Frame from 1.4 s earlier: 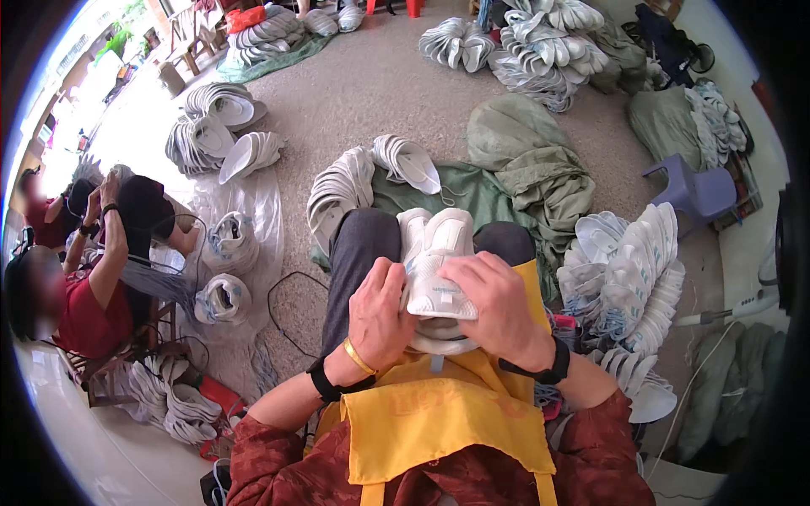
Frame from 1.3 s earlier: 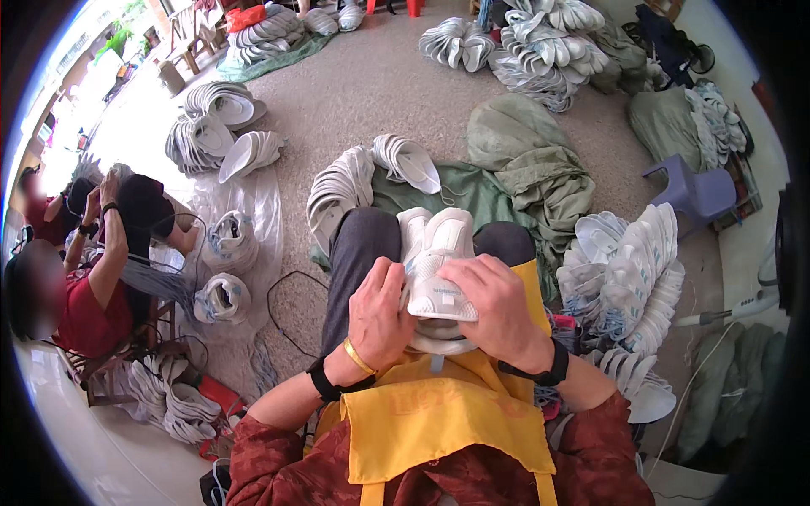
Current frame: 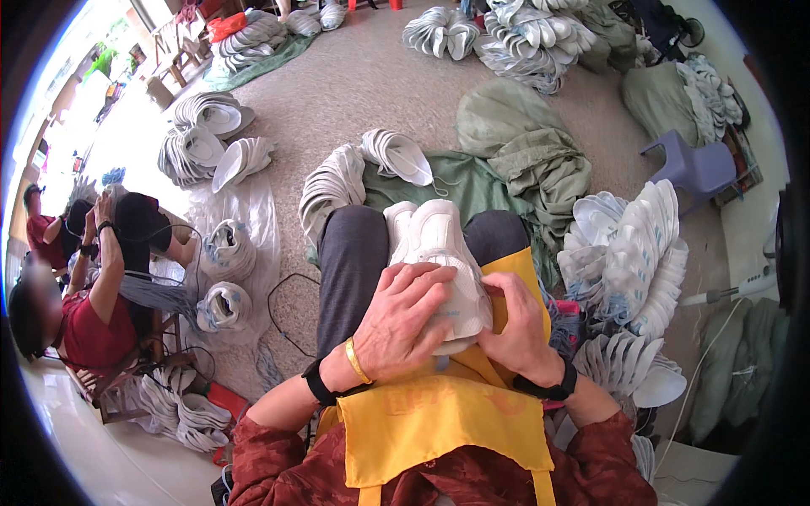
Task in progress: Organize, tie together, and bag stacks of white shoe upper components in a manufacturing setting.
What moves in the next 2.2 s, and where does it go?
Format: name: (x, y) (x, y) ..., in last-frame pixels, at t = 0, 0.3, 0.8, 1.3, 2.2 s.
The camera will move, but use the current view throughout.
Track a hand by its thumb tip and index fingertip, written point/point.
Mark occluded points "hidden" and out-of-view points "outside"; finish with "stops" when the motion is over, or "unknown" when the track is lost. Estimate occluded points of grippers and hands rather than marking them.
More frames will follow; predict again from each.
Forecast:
left hand: (444, 327)/(449, 292) (448, 335)/(450, 301) (449, 335)/(460, 302) (428, 292)/(412, 259) (417, 302)/(419, 274)
right hand: (482, 317)/(487, 283) (489, 299)/(495, 286) (491, 295)/(496, 283) (472, 318)/(478, 292) (458, 323)/(467, 298)

